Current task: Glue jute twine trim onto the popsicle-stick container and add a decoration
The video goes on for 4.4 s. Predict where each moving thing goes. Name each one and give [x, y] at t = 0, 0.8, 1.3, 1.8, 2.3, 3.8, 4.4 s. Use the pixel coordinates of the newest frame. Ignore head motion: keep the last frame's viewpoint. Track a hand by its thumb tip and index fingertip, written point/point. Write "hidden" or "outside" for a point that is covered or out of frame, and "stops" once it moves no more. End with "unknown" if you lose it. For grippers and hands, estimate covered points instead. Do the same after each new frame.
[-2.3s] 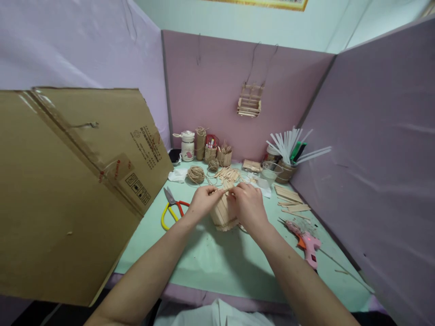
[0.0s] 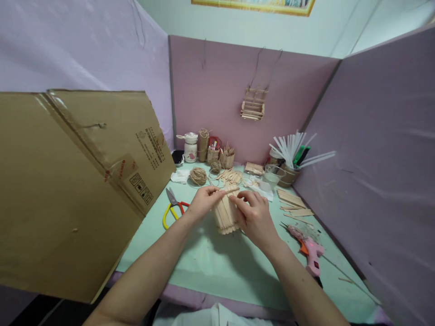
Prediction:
popsicle-stick container with twine trim: [228, 212] [228, 211] [231, 205] [228, 210] [227, 211] [228, 194] [228, 194]
left hand: [227, 191]/[225, 197] [227, 190]/[225, 197] [221, 188]/[223, 190] [222, 200]/[223, 197] [222, 205]/[223, 202] [224, 199]/[227, 199] [240, 227]/[245, 226]
right hand: [237, 205]/[230, 198] [238, 206]/[230, 197] [233, 222]/[251, 192] [230, 226]/[250, 197] [229, 228]/[249, 198] [269, 213]/[276, 208] [266, 219]/[263, 217]

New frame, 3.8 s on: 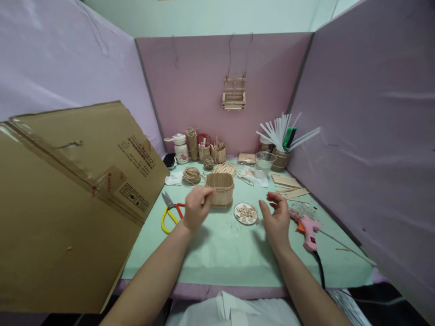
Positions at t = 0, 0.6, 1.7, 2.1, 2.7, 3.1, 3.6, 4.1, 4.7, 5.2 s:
left hand: [214, 194]/[218, 193] [236, 218]/[241, 216] [232, 217]/[238, 217] [232, 217]/[238, 217] [241, 213]/[243, 211] [243, 209]/[242, 212] [244, 212]/[240, 210] [240, 208]/[240, 206] [241, 209]/[246, 208] [243, 208]/[245, 205]
right hand: [261, 200]/[268, 194] [260, 206]/[258, 205] [251, 213]/[247, 216] [245, 213]/[242, 217] [244, 209]/[245, 209] [244, 206]/[242, 208] [243, 209]/[244, 214] [247, 214]/[244, 218] [256, 209]/[251, 213] [259, 211]/[252, 213]

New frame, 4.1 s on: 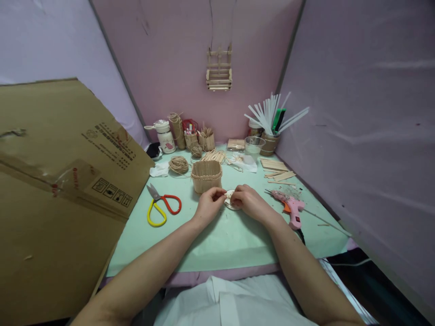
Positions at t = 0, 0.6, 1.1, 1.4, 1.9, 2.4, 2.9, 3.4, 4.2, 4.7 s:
right hand: [235, 200]/[232, 205] [243, 195]/[239, 199] [246, 196]/[239, 199] [247, 193]/[241, 197] [244, 196]/[237, 201] [243, 193]/[238, 196] [237, 195]/[234, 198] [237, 194]/[236, 199] [230, 188]/[230, 192] [228, 191]/[227, 194]

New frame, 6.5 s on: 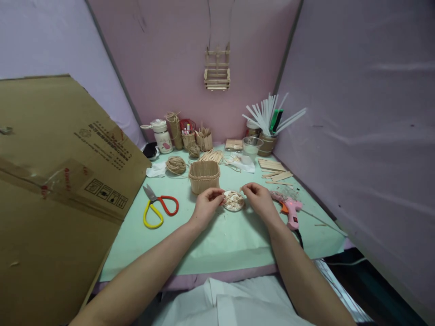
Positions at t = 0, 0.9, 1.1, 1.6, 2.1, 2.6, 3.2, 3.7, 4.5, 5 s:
right hand: [243, 187]/[242, 191] [242, 196]/[238, 197] [245, 196]/[240, 198] [244, 197]/[241, 199] [226, 193]/[228, 196] [230, 189]/[231, 192] [244, 200]/[240, 203] [234, 194]/[235, 196] [226, 193]/[227, 196] [242, 193]/[238, 193]

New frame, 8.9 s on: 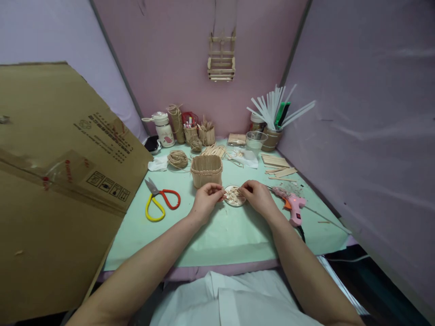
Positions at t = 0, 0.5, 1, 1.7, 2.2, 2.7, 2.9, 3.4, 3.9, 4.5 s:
right hand: [240, 189]/[240, 193] [234, 197]/[231, 200] [233, 190]/[231, 194] [233, 190]/[230, 190] [231, 193]/[232, 197] [232, 192]/[232, 198] [239, 187]/[239, 191] [230, 197]/[228, 201] [232, 184]/[232, 188] [232, 188]/[231, 189]

